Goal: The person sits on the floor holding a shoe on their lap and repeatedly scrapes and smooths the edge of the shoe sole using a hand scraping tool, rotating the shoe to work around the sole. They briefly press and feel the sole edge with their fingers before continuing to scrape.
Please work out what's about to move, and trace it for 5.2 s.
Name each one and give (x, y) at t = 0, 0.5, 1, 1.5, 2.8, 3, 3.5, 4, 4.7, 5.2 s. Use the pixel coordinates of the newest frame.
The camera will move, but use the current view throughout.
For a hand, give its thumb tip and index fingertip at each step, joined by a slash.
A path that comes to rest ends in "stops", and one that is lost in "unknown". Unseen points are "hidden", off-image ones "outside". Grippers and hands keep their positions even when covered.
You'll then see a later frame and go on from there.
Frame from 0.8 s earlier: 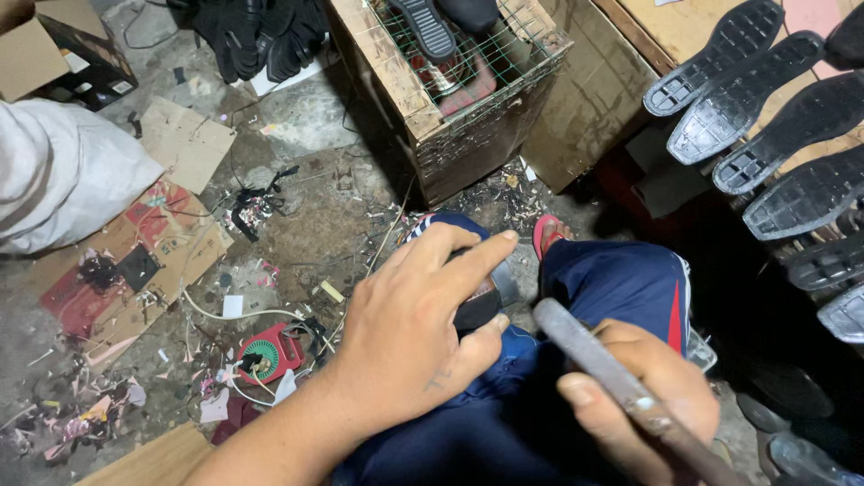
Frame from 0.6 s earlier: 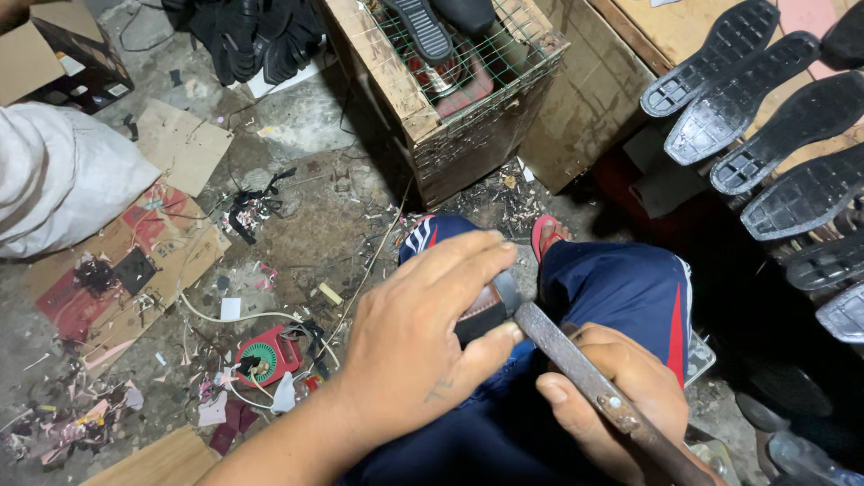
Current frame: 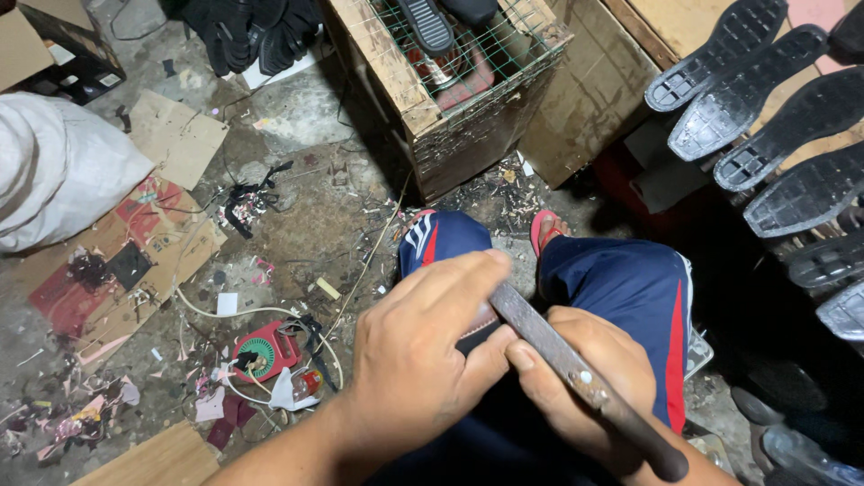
black shoe with brown strap on a wooden last: (478, 327) (476, 331) (490, 335) (507, 349) (525, 385) (523, 395) (506, 398) (501, 400) stops
metal hand scraping tool: (587, 379) (586, 404) (629, 354) (622, 314) (637, 418) (669, 451) outside outside outside outside
left hand: (518, 332)/(499, 257) (506, 344)/(497, 269) (529, 374)/(490, 278) (557, 403)/(514, 341) (557, 476)/(554, 349) (566, 484)/(583, 386) outside/(576, 429) outside/(566, 435) stops
right hand: (521, 354)/(537, 341) (531, 376)/(551, 372) (561, 349)/(559, 317) (562, 309)/(551, 301) (578, 401)/(588, 394) (603, 437)/(610, 422) outside outside outside outside

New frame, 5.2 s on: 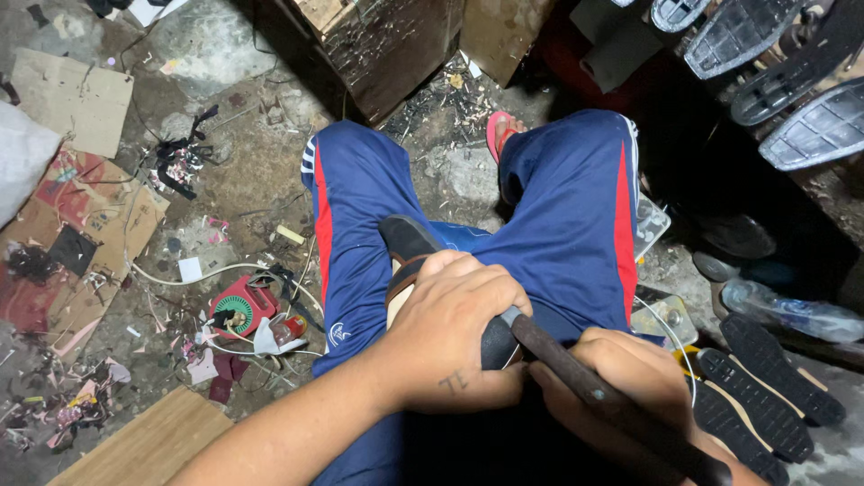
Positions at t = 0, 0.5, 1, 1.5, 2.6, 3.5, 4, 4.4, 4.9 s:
black shoe with brown strap on a wooden last: (445, 296) (448, 295) (452, 294) (449, 290) (454, 294) (450, 289) (467, 274) (518, 288) (508, 283)
metal hand scraping tool: (610, 401) (625, 397) (599, 369) (601, 371) (598, 372) (573, 356) (581, 283) (622, 270) (638, 304)
left hand: (519, 366)/(517, 317) (523, 370)/(517, 313) (520, 363)/(519, 310) (524, 359)/(520, 307) (523, 378)/(533, 280) (516, 358)/(520, 264) (543, 338)/(517, 229) (456, 211)/(421, 182) (468, 171)/(458, 186)
right hand: (538, 371)/(564, 380) (554, 379)/(571, 379) (527, 346)/(553, 351) (535, 353)/(564, 354) (541, 360)/(559, 357) (522, 349)/(546, 346) (523, 292)/(529, 268) (582, 280)/(576, 268) (601, 309)/(598, 286)

